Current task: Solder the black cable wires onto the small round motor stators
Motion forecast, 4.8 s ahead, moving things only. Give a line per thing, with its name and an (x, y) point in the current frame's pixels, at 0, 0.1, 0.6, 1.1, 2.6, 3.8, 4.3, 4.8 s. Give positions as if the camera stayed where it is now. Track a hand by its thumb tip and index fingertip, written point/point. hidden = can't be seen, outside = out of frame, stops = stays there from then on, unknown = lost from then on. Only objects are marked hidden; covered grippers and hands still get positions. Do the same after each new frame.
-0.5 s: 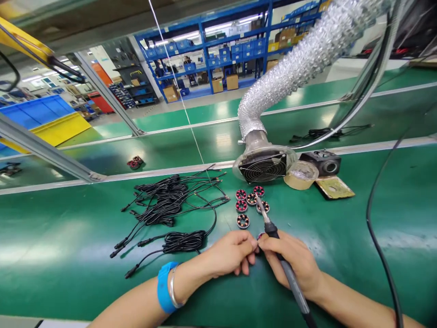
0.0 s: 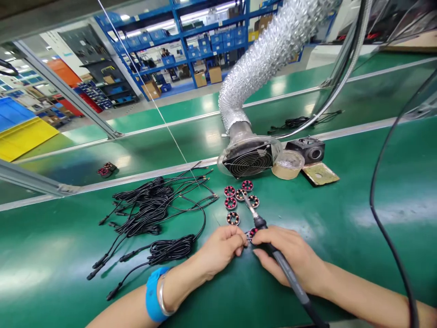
soldering iron: (280, 260) (279, 257) (283, 257) (282, 256) (330, 262) (327, 272) (330, 271) (332, 271)
left hand: (247, 240)/(246, 246) (246, 239)/(245, 245) (248, 239)/(246, 245) (253, 236)/(245, 248) (252, 234)/(247, 244) (254, 234)/(247, 245) stops
right hand: (263, 248)/(255, 245) (261, 244)/(253, 242) (265, 241)/(256, 234) (265, 241)/(254, 236) (306, 255)/(296, 245) (307, 268)/(292, 253) (313, 266)/(300, 252) (311, 267)/(299, 250)

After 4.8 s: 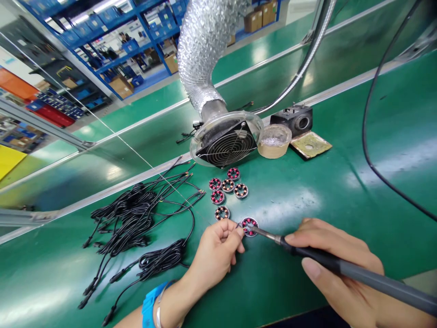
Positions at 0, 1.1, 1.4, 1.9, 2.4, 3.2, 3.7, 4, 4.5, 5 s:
soldering iron: (331, 263) (294, 237) (267, 244) (271, 248) (270, 241) (268, 243) (270, 251) (273, 249) (265, 240) (265, 242)
red-wound stator with lead: (249, 228) (250, 228) (251, 237) (258, 241) (256, 237) (255, 240) (259, 253) (267, 267) (281, 285) (281, 285)
copper-wound round stator: (222, 214) (222, 214) (222, 214) (222, 214) (222, 214) (222, 214) (222, 214) (222, 214) (244, 231) (244, 232)
black cable with yellow-tipped wires: hidden hidden (176, 270) (178, 271) (178, 271) (179, 273) (194, 273) (221, 256) (232, 259) (232, 259)
thin silver solder wire: (132, 149) (132, 149) (132, 149) (132, 149) (132, 149) (132, 149) (132, 149) (161, 146) (164, 144) (143, 152)
left hand: (247, 227)/(240, 240) (240, 231)/(237, 243) (238, 245)/(239, 249) (244, 240)/(243, 253) (241, 242)/(243, 253) (242, 250)/(244, 261) (257, 291)/(259, 263) (206, 222)/(215, 221) (232, 221)/(235, 233) (231, 226)/(232, 233)
right hand: (308, 258)/(292, 245) (274, 226)/(266, 224) (256, 240)/(246, 235) (262, 244)/(249, 239) (257, 241)/(248, 241) (257, 245)/(240, 241) (261, 243)/(245, 243) (265, 255)/(249, 246) (252, 236)/(238, 228) (254, 236)/(239, 232)

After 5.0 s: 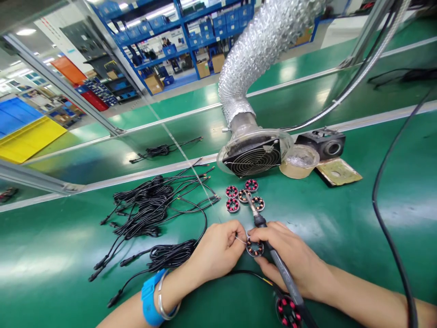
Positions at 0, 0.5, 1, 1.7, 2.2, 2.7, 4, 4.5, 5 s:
soldering iron: (278, 261) (277, 262) (278, 263) (278, 263) (279, 262) (277, 263) (285, 246) (285, 238) (297, 238)
copper-wound round stator: (255, 246) (256, 247) (256, 247) (259, 247) (259, 246) (258, 247) (266, 239) (265, 241) (265, 243)
coiled black cable: (171, 255) (171, 255) (171, 255) (171, 255) (171, 255) (171, 255) (150, 262) (157, 265) (162, 264)
thin silver solder wire: (180, 150) (175, 146) (174, 143) (176, 143) (176, 143) (176, 143) (169, 144) (178, 136) (157, 130)
left hand: (243, 237)/(243, 244) (250, 239)/(240, 249) (246, 234)/(238, 244) (249, 251)/(241, 259) (252, 255)/(244, 262) (247, 232)/(241, 249) (211, 240)/(207, 245) (223, 258)/(223, 267) (253, 224)/(250, 242)
right hand: (266, 253)/(252, 245) (269, 254)/(254, 246) (270, 255)/(253, 244) (267, 252)/(256, 244) (266, 252)/(256, 242) (268, 255)/(254, 244) (272, 248)/(260, 231) (257, 232)/(255, 220) (262, 229)/(268, 219)

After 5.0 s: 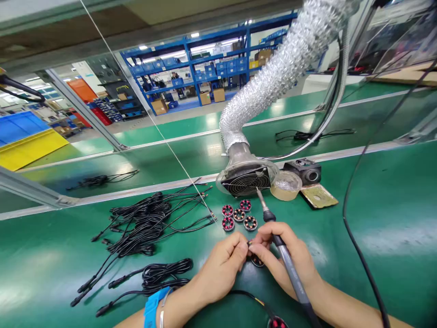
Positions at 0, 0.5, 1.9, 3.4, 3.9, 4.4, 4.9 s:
soldering iron: (285, 254) (275, 251) (273, 260) (310, 265) (307, 278) (303, 278) (307, 278)
coiled black cable: (164, 276) (165, 268) (165, 265) (170, 265) stops
thin silver solder wire: (175, 157) (181, 162) (184, 161) (195, 175) stops
left hand: (247, 241)/(244, 259) (243, 238)/(243, 253) (246, 246)/(246, 258) (245, 242)/(243, 250) stops
right hand: (255, 246)/(260, 236) (251, 244)/(253, 233) (257, 250)/(246, 245) (289, 256)/(283, 250) (291, 270)/(280, 259) (289, 271)/(276, 259) (293, 272)/(280, 257)

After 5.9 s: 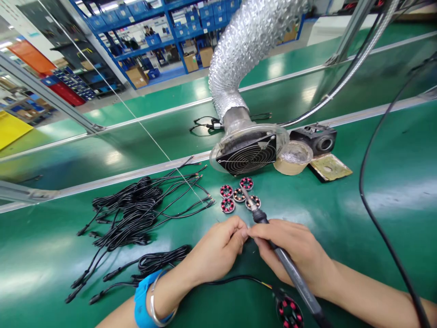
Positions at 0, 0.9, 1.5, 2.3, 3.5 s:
soldering iron: (283, 258) (282, 243) (331, 265) (333, 277) (284, 268)
thin silver solder wire: (164, 153) (154, 150) (158, 156) stops
right hand: (265, 239)/(249, 234) (263, 232)/(253, 221) (308, 258)/(295, 247) (314, 270)/(291, 258) (265, 247)/(250, 242)

